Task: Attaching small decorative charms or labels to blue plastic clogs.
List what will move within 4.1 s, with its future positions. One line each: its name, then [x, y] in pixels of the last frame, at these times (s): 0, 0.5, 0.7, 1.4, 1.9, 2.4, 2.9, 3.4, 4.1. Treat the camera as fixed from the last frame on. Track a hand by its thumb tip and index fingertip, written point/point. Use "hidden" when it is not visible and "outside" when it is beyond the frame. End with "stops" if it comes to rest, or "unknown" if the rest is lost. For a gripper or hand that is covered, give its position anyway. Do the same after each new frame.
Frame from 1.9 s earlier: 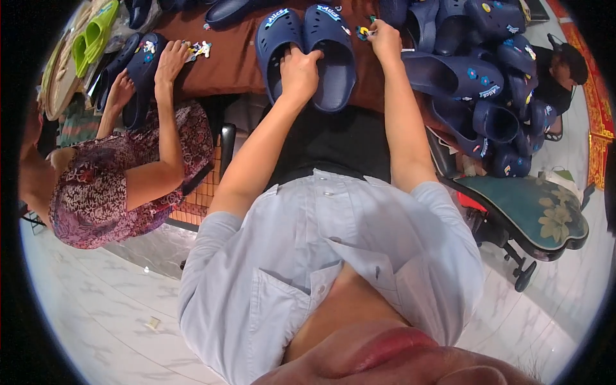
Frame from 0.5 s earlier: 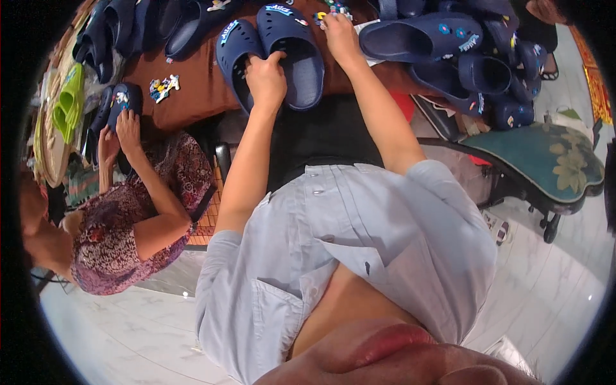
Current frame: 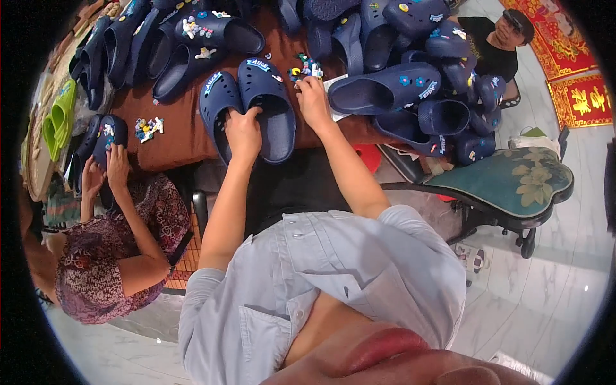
navy clog, left foot: [220, 110] [220, 107] [221, 107] [231, 129] stops
pink and white charm: hidden hidden [294, 85] [270, 127] [259, 126] [238, 122] [235, 110] [246, 74] [250, 83]
left hand: [254, 122]/[258, 110] [256, 121]/[260, 109] [257, 120]/[260, 109] [261, 130]/[259, 113] [259, 132]/[258, 126] [241, 127]/[237, 123] [235, 118]/[233, 113] [248, 77]/[243, 72] [252, 85]/[254, 78]
right hand: [301, 93]/[299, 83] [296, 89]/[296, 84] [299, 86]/[299, 85] [279, 132]/[279, 127] [267, 132]/[268, 127] [261, 137]/[260, 128] [296, 105]/[287, 84] [296, 114]/[301, 91] [294, 116]/[300, 91]

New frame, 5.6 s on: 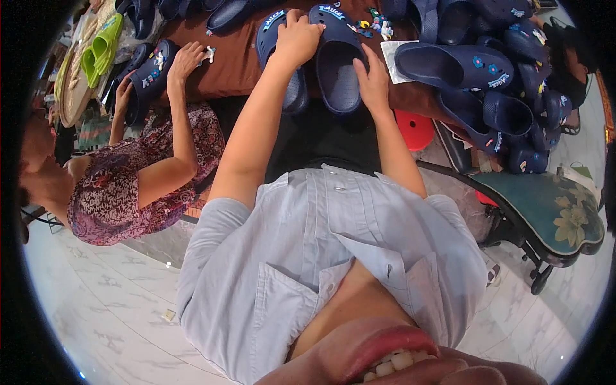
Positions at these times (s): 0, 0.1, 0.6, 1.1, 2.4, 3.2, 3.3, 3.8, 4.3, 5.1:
small pale blue charm: hidden hidden hidden hidden [370, 80] [357, 34] stops
left hand: [321, 32]/[318, 29] [320, 33]/[317, 29] outside [338, 1]/[335, 1] [362, 71]/[363, 81] [361, 46]/[355, 50] [360, 48]/[354, 54] stops
right hand: [356, 64]/[366, 47] [362, 63]/[368, 52] [373, 63]/[372, 57] [366, 67]/[365, 61] [362, 87]/[367, 76] [360, 40]/[362, 40] [362, 39]/[363, 34] [362, 44]/[358, 36] [373, 55]/[358, 35] [368, 58]/[360, 40]

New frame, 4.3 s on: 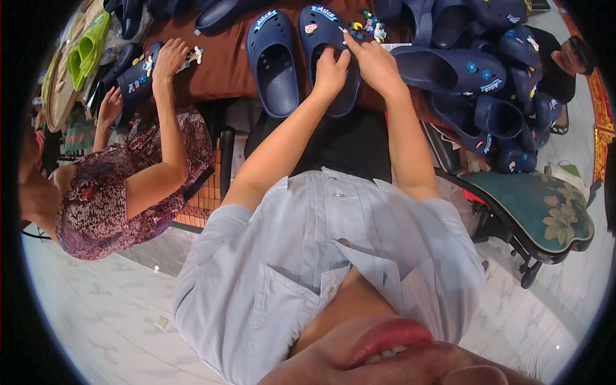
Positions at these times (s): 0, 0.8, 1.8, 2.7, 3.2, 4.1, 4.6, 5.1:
yellow charm: [357, 26] [357, 26] [357, 26] outside [230, 47] [251, 46] stops
left hand: [348, 51]/[340, 54] [351, 50]/[339, 54] [357, 7]/[360, 3] outside [234, 48]/[231, 44] [250, 54]/[250, 44] [248, 58]/[255, 47] [244, 58]/[247, 43]
right hand: [363, 57]/[347, 37] [358, 60]/[350, 41] [360, 74]/[356, 64] [360, 75]/[355, 66] [320, 83]/[311, 68] [294, 75]/[285, 54] [293, 74]/[282, 53] [296, 71]/[287, 50]

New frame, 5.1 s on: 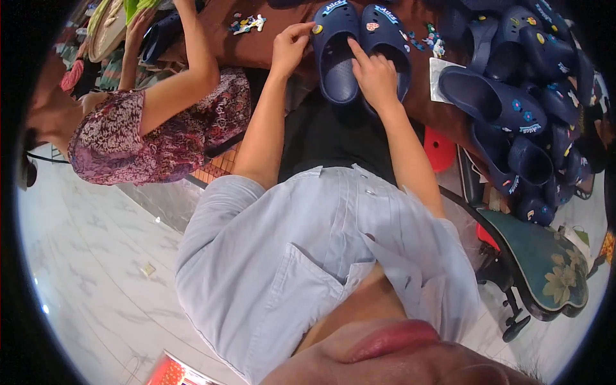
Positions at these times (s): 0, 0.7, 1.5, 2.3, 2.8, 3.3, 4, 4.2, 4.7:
navy clog, left foot: [337, 52] [335, 47] [340, 39] [336, 42] [335, 44] [334, 48] [333, 49] [338, 46] [338, 47]
small pink and blue charm: hidden hidden hidden [409, 11] [367, 7] [356, 16] [349, 20] [358, 20] [358, 22]
left hand: [307, 37]/[313, 23] [310, 25]/[308, 15] [357, 44]/[356, 31] [359, 44]/[355, 29] [353, 39]/[351, 28] [342, 39]/[347, 28] stops
right hand: [355, 63]/[351, 40] [344, 74]/[345, 53] [422, 48]/[422, 48] [409, 17]/[411, 13] [373, 13]/[371, 9] [363, 16]/[360, 13] [351, 19]/[365, 18] [362, 28]/[372, 15] [362, 23]/[363, 13]

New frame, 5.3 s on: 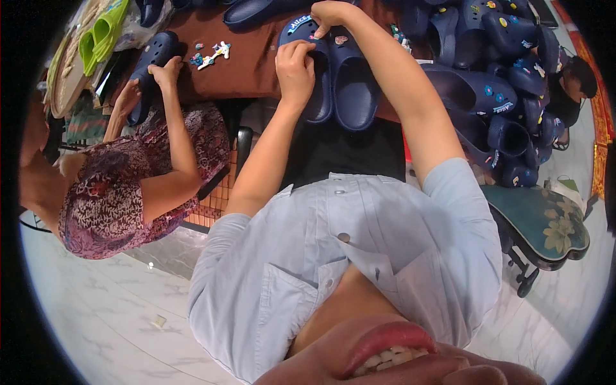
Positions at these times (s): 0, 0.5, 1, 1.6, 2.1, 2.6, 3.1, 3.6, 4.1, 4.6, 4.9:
tiny dark blue charm: hidden hidden hidden [374, 34] [367, 26] [318, 23] [308, 26] [311, 22] [363, 51] hidden hidden
left hand: [308, 57]/[313, 46] [302, 57]/[307, 48] [304, 55]/[307, 46] [303, 57]/[307, 46] [296, 58]/[295, 47] [297, 59]/[296, 51] [299, 59]/[298, 51] [298, 60]/[299, 49] [289, 52]/[289, 42] [309, 19]/[312, 6] [459, 148]/[452, 140]
right hand: [323, 43]/[321, 26] [311, 39]/[317, 26] [376, 32]/[378, 26] [378, 40]/[378, 34] [372, 29]/[371, 23] [325, 26]/[323, 20] [315, 30]/[312, 24] [315, 38]/[313, 35] [365, 70]/[369, 58] [423, 163]/[427, 158] [476, 264]/[488, 258]

